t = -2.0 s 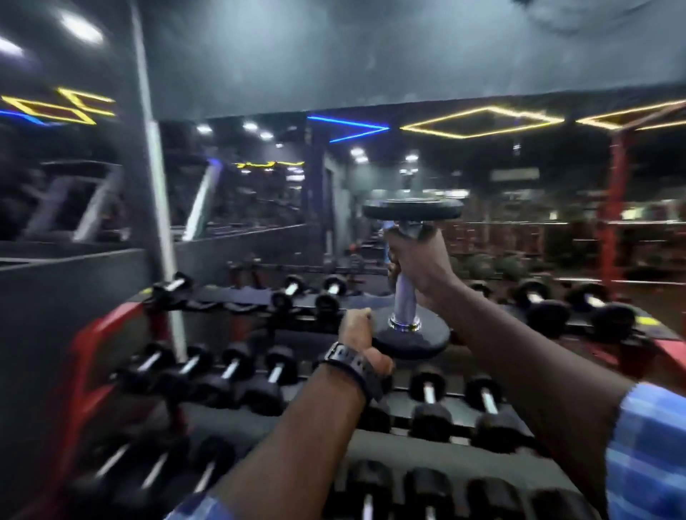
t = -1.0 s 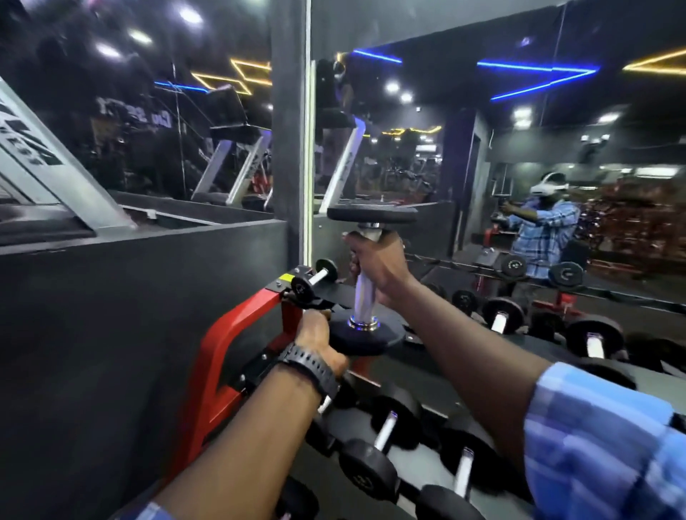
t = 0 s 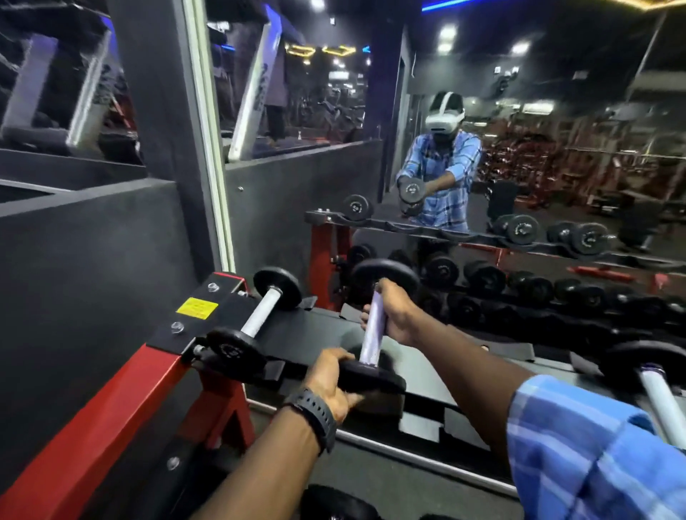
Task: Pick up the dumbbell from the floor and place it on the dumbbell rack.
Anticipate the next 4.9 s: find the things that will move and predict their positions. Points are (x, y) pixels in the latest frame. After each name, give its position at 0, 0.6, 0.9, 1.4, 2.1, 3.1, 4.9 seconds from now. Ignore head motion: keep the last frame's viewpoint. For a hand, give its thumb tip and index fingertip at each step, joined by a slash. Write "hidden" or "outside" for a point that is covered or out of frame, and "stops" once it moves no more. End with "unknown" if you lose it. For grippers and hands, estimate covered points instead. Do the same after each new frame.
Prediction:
left hand: (355, 360)/(361, 362) (352, 352)/(337, 382) (410, 169)/(389, 215) unknown
right hand: (372, 287)/(368, 294) (369, 306)/(379, 329) (473, 171)/(475, 203) unknown

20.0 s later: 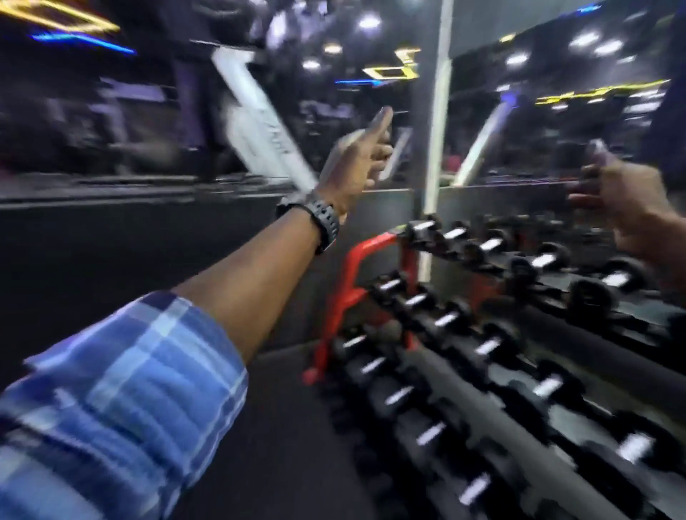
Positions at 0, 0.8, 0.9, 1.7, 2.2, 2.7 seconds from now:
right hand: (594, 157)/(556, 180) outside outside outside outside outside

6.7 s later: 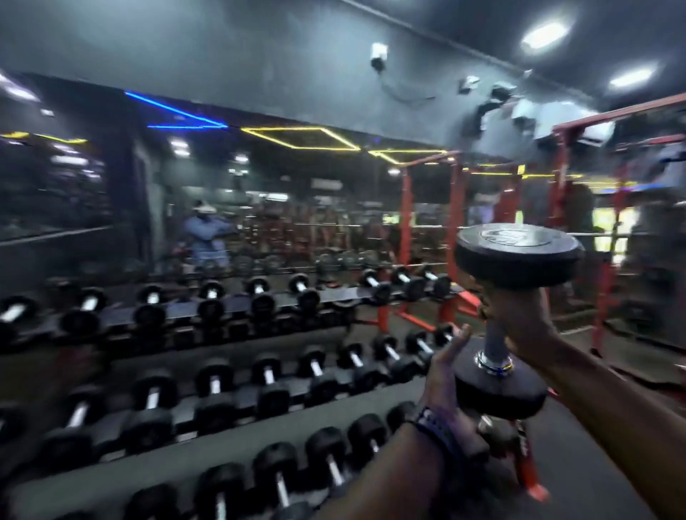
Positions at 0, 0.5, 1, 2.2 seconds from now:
thick black dumbbell with chrome handle: hidden hidden (378, 270) (338, 294)

